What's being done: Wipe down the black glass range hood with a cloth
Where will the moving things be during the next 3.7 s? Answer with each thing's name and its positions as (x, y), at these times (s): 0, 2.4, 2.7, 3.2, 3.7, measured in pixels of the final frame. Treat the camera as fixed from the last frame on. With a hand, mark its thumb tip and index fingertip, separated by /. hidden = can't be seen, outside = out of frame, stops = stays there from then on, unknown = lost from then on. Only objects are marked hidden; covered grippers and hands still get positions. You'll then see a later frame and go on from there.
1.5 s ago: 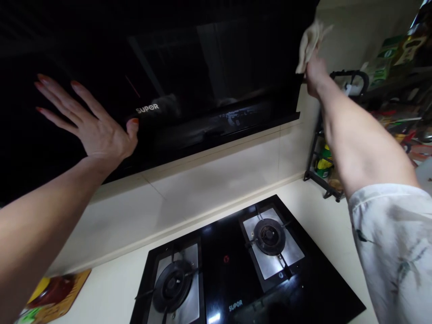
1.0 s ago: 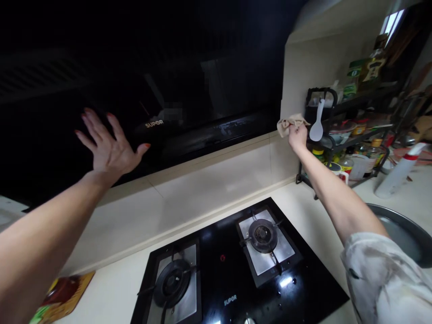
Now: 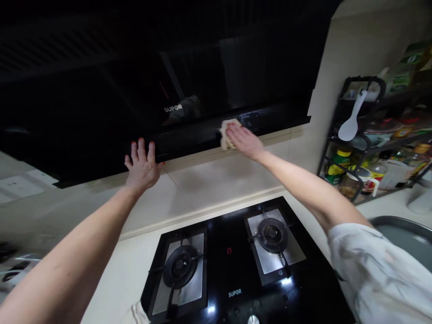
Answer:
beige cleaning cloth: (229, 132) hidden hidden hidden outside
left hand: (162, 162)/(151, 144) (165, 157)/(161, 142) stops

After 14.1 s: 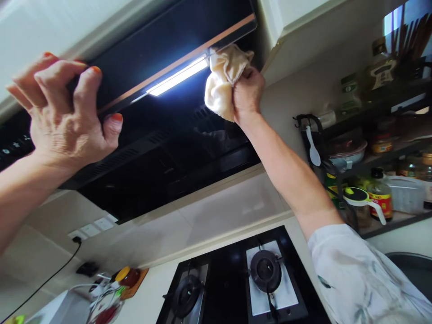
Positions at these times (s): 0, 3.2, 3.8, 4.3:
beige cleaning cloth: (225, 79) hidden (257, 73) hidden
left hand: (120, 129)/(92, 69) (73, 122)/(117, 57) (88, 124)/(114, 55) (119, 111)/(119, 60)

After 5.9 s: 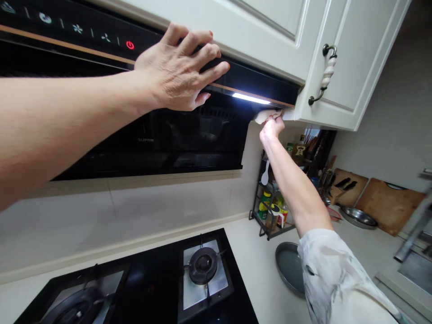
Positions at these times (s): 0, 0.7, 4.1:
beige cleaning cloth: (268, 115) (313, 94) (262, 108)
left hand: (209, 91)/(226, 65) (212, 93)/(230, 68) (218, 93)/(221, 59)
right hand: (268, 114)/(269, 113) (309, 111)/(308, 105) (265, 101)/(261, 102)

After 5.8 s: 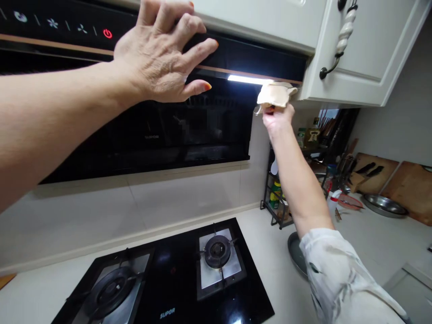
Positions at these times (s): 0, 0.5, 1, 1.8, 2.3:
beige cleaning cloth: (275, 95) (220, 90) (226, 90) (234, 90) (257, 96)
left hand: (205, 76)/(216, 46) (208, 85)/(215, 44) (209, 84)/(219, 47) (208, 80)/(219, 46) (206, 83)/(216, 45)
right hand: (282, 100)/(278, 95) (227, 71)/(226, 83) unknown

